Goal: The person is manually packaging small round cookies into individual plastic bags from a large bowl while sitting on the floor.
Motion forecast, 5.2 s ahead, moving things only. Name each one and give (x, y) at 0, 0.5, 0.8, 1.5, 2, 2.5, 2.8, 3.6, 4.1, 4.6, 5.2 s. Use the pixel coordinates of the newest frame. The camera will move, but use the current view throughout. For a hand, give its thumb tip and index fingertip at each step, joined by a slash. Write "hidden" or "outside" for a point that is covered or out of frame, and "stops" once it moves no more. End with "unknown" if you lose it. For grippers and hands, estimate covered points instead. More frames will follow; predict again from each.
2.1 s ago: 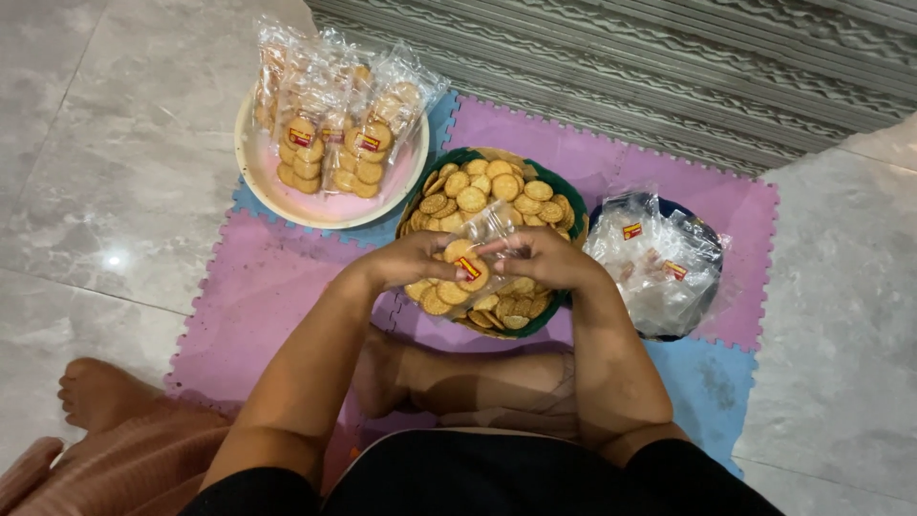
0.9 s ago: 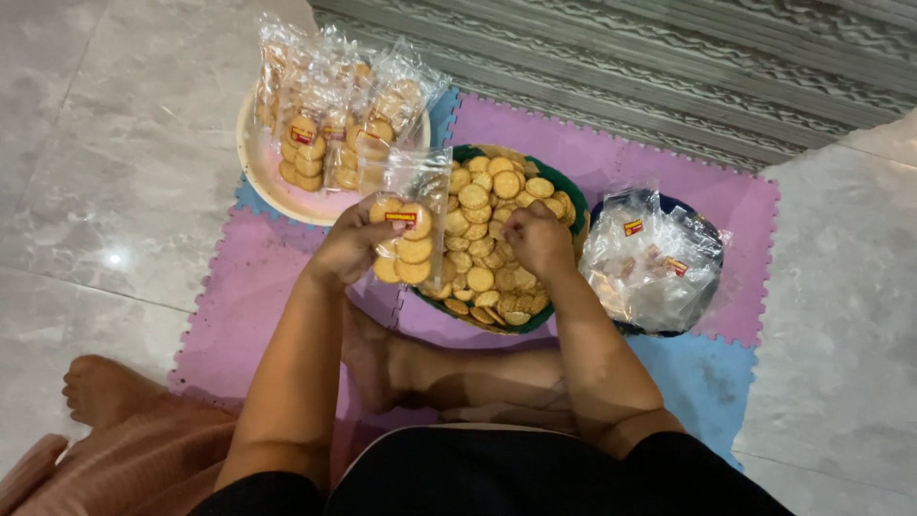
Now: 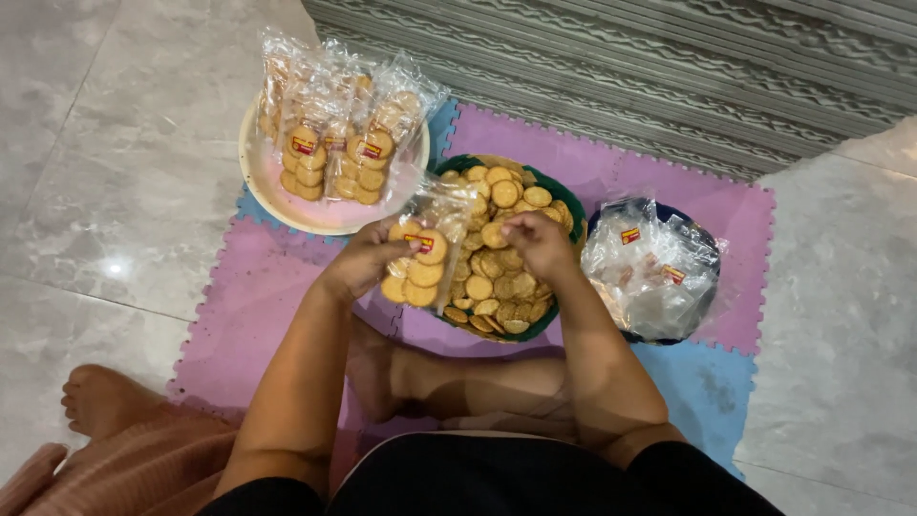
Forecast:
clear plastic cookie bag with red label: (426, 241) (441, 259) (446, 263) (449, 270) (449, 269) (449, 272) (449, 271) (449, 273) (452, 279) (454, 276) (461, 263)
small round cookie: (496, 234) (524, 198) (519, 202) (502, 225) (509, 226) (491, 246) (489, 247) (484, 256) (472, 267) (466, 265) (466, 250)
left hand: (416, 248)/(420, 228) (434, 272)/(442, 247) (441, 281)/(450, 256) (443, 293)/(454, 265) (441, 292)/(456, 260) (443, 284)/(460, 257) (443, 279)/(463, 252) (441, 291)/(459, 263) (438, 301)/(454, 273) (455, 295)/(461, 273) (464, 260)/(463, 252)
right hand: (505, 230)/(506, 224) (540, 199)/(539, 196) (530, 207)/(540, 191) (506, 231)/(512, 204) (515, 226)/(513, 205) (492, 246)/(487, 230) (489, 257)/(481, 236) (497, 256)/(494, 239) (491, 270)/(485, 263) (474, 272)/(475, 247) (490, 241)/(508, 199)

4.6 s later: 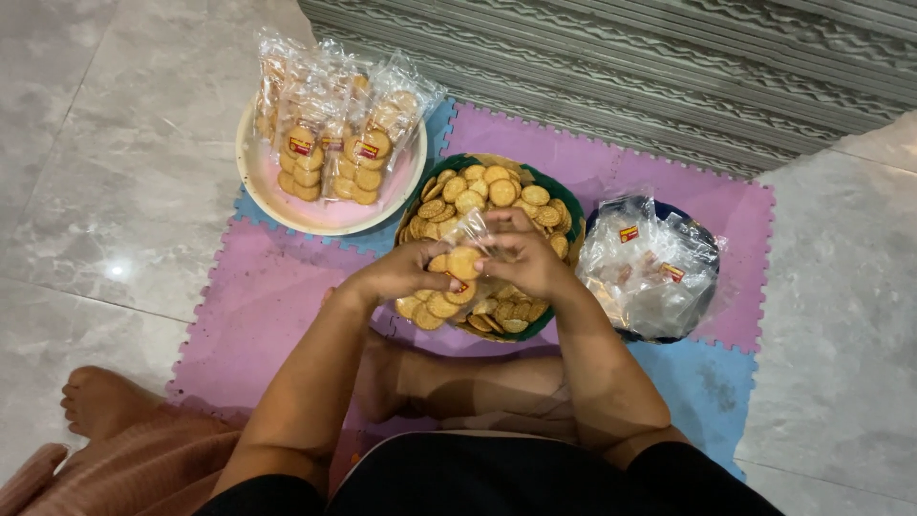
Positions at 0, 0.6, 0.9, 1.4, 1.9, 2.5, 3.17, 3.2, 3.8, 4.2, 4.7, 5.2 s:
clear plastic cookie bag with red label: (453, 274) (462, 261) (469, 262) (485, 266) (489, 262) (485, 265) (485, 258) (484, 258) (484, 264) (484, 260) (483, 269) (347, 229)
small round cookie: (464, 262) (464, 247) (469, 247) (483, 255) (485, 248) (484, 252) (483, 247) (483, 247) (484, 254) (483, 246) (485, 258) (388, 214)
left hand: (454, 293)/(460, 271) (462, 258)/(461, 250) (475, 247)/(466, 245) (487, 235)/(483, 235) (478, 218)/(477, 228) (491, 229)/(484, 222) (471, 211)/(463, 217) (469, 211)/(460, 218) (486, 230)/(475, 224) (462, 210)/(453, 216) (487, 227)/(474, 227) (358, 187)/(356, 187)
right hand: (472, 270)/(474, 244) (489, 238)/(506, 196) (485, 229)/(486, 217) (483, 232)/(491, 221) (504, 221)/(514, 221) (490, 225)/(498, 222) (511, 214)/(523, 224) (510, 213)/(522, 224) (486, 227)/(498, 228) (512, 213)/(525, 223) (488, 231)/(500, 230) (517, 226)/(520, 220)

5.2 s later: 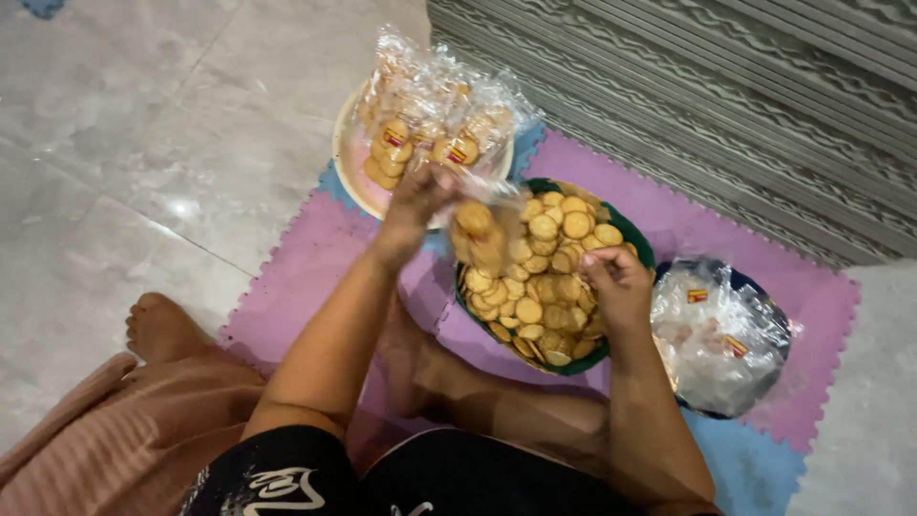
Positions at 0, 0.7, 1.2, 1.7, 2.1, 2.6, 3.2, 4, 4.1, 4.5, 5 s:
clear plastic cookie bag with red label: (481, 226) (452, 150) (457, 166) (434, 151) stops
clear plastic cookie bag with red label: (696, 301) (696, 301) (696, 301) (696, 301) (715, 278) (723, 282) (633, 262) (582, 283) (581, 305) (529, 306) (510, 293)
left hand: (453, 186)/(450, 186) (460, 124)/(459, 113) (476, 159)/(467, 116) (315, 264)/(335, 246) (264, 290)/(272, 272) (270, 339)/(285, 348) (555, 318)/(559, 211) (541, 246)/(623, 216) (542, 265)/(633, 241) (533, 284)/(593, 256) (520, 274)/(541, 239)
right hand: (585, 257)/(590, 252) (583, 259)/(584, 257) (566, 264)/(572, 258) (595, 262)/(594, 256) (672, 269)/(726, 251) (676, 262)/(752, 249) (565, 293)/(638, 225) (573, 282)/(628, 237) (571, 281)/(648, 215) (549, 284)/(570, 281) (548, 294)/(562, 289)

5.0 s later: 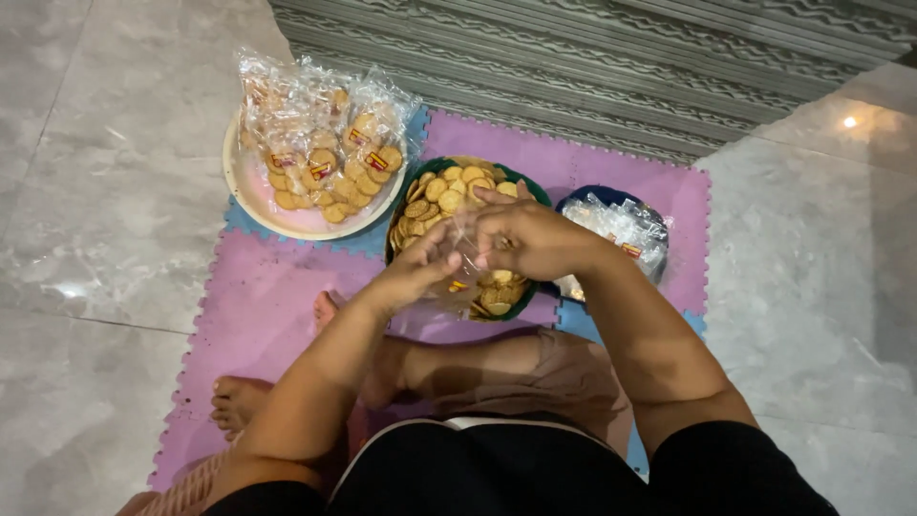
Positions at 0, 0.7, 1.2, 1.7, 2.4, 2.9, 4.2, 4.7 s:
clear plastic cookie bag with red label: (447, 280) (422, 253) (450, 246) (401, 294) (447, 344) (427, 341) (400, 295) (412, 304)
small round cookie: hidden hidden hidden (512, 163) (466, 311) (426, 304) (394, 279) (404, 284)
left hand: (451, 260)/(461, 222) (389, 210)/(430, 208) (427, 199)/(449, 209) (395, 195)/(433, 203) (429, 301)/(443, 276) (450, 337)/(445, 293) (415, 308)/(413, 271) (418, 313)/(420, 277)
right hand: (480, 270)/(490, 262) (478, 277)/(493, 271) (459, 304)/(462, 291) (527, 171)/(547, 158) (495, 280)/(491, 260) (448, 296)/(439, 283) (500, 233)/(500, 227) (492, 217)/(495, 186)

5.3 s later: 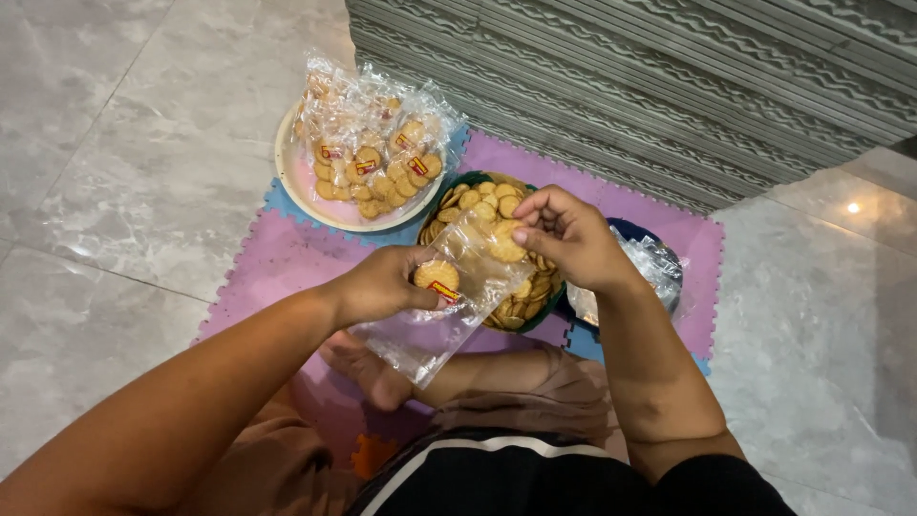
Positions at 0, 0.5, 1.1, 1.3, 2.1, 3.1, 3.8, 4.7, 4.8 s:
clear plastic cookie bag with red label: (443, 297) (437, 292) (435, 297) (434, 290) (429, 282) (486, 278) (558, 263) (483, 199) (485, 206)
small round cookie: (436, 278) (430, 274) (433, 279) (432, 268) (429, 258) (469, 281) hidden (429, 209) (434, 212)
small round cookie: (509, 239) (520, 223) (496, 246) (497, 248) (467, 269) (499, 290) (524, 317) (436, 236) (439, 239)
left hand: (440, 308)/(449, 282) (437, 307)/(442, 283) (437, 306)/(445, 281) (435, 298)/(444, 272) (432, 286)/(442, 255) (499, 273)/(493, 258) (522, 292)/(524, 271) (436, 210)/(441, 209) (438, 213)/(439, 209)
right hand: (516, 238)/(517, 211) (521, 232)/(525, 206) (503, 243)/(509, 222) (493, 255)/(479, 220) (488, 268)/(477, 251) (510, 232)/(527, 235) (611, 224)/(615, 232) (523, 267)/(527, 265) (510, 275)/(513, 275)

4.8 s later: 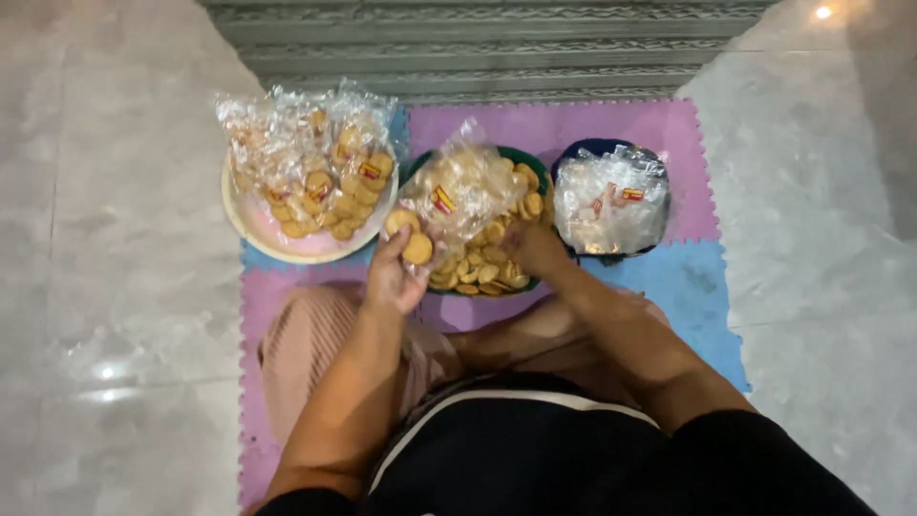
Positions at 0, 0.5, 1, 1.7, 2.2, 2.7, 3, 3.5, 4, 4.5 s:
clear plastic cookie bag with red label: (449, 196) (466, 209) (443, 191) (454, 207) (464, 219) (462, 221) (466, 219) (478, 228) (479, 232) (463, 220)
small round cookie: (401, 224) (414, 218) (391, 205) (402, 212) (413, 216) (410, 216) (417, 217) (433, 227) (433, 230) (415, 226)
small round cookie: (417, 248) (425, 243) (401, 230) (411, 238) (420, 244) (418, 244) (424, 246) (441, 255) (445, 257) (432, 252)
small round cookie: hidden hidden (539, 199) (536, 177) (525, 191) (541, 200) (510, 216) (467, 235) (463, 231) (444, 219)
left hand: (405, 224)/(405, 218) (414, 219)/(416, 214) (392, 205)/(394, 203) (407, 212)/(405, 205) (420, 221)/(418, 206) (420, 218)/(418, 199) (424, 223)/(420, 211) (456, 254)/(441, 226) (447, 240)/(445, 230) (435, 232)/(429, 218)
right hand: (504, 246)/(506, 243) (499, 262)/(507, 252) (554, 200)/(555, 193) (547, 182)/(561, 166) (541, 195)/(549, 179) (554, 197)/(556, 183) (528, 204)/(533, 202) (513, 251)/(504, 232) (505, 252)/(500, 239) (503, 250)/(483, 226)

